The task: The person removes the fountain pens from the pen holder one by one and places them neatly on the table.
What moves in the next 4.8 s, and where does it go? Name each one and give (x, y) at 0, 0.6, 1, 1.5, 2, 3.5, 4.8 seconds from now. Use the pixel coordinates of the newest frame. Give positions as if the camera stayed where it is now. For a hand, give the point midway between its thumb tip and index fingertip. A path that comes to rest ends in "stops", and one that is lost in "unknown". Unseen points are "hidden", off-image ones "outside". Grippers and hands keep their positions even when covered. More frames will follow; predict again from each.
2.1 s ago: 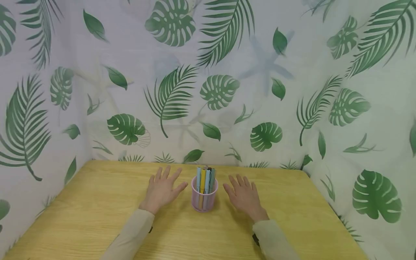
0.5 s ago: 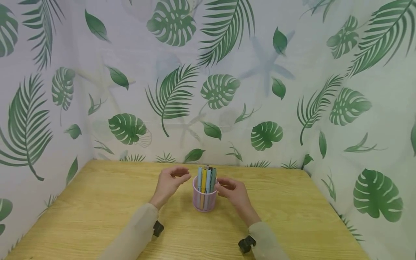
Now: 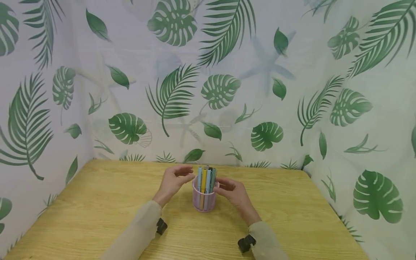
light blue fountain pen: (199, 186) (199, 186) (199, 186) (200, 186) (200, 186) (201, 179) (193, 168)
left hand: (201, 168) (206, 167) (207, 166) (208, 165) (209, 167) (209, 159) (198, 148)

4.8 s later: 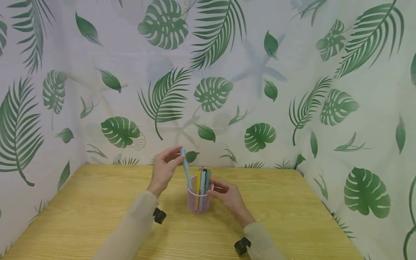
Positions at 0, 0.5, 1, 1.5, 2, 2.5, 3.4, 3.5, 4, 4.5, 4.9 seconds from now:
light blue fountain pen: (187, 170) (182, 166) (179, 172) (173, 179) (172, 185) (169, 190) (165, 202) stops
left hand: (192, 150) (187, 146) (185, 151) (181, 157) (181, 162) (181, 167) (177, 179) (177, 180) (177, 183) stops

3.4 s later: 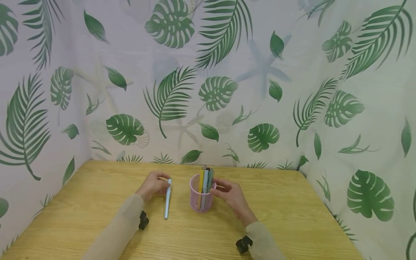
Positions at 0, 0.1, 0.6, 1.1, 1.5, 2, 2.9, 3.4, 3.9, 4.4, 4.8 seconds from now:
left hand: (180, 178) (179, 178) (179, 181) (179, 182) (181, 182) (180, 181) (179, 175) (184, 169) (193, 167) (198, 165) (202, 164)

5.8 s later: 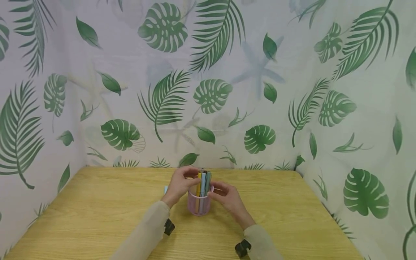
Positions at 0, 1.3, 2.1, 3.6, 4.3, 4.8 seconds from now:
yellow fountain pen: (198, 191) (198, 193) (197, 189) (191, 174) (184, 171) (179, 173)
left hand: (208, 171) (207, 174) (207, 170) (194, 154) (187, 152) (183, 153)

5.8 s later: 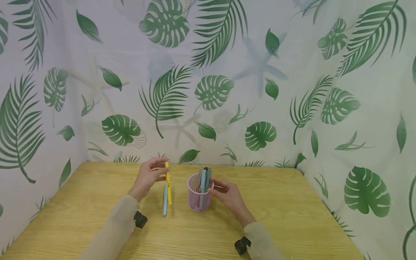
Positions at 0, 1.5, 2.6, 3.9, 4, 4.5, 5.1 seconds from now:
yellow fountain pen: (168, 183) (158, 198) (159, 200) (160, 196) stops
left hand: (178, 161) (171, 179) (172, 180) (174, 175) (176, 174) (185, 173) (195, 166)

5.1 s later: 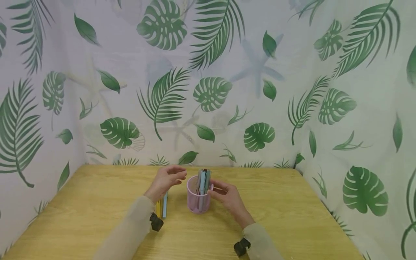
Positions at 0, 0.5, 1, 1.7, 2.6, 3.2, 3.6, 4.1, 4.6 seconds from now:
light blue fountain pen: (202, 190) (202, 190) (202, 190) (202, 191) (201, 191) (202, 192) (201, 188) (201, 183) (199, 177)
left hand: (194, 168) (200, 165) (208, 167) (211, 169) (210, 172) (211, 173) (209, 168) (208, 163) (205, 157)

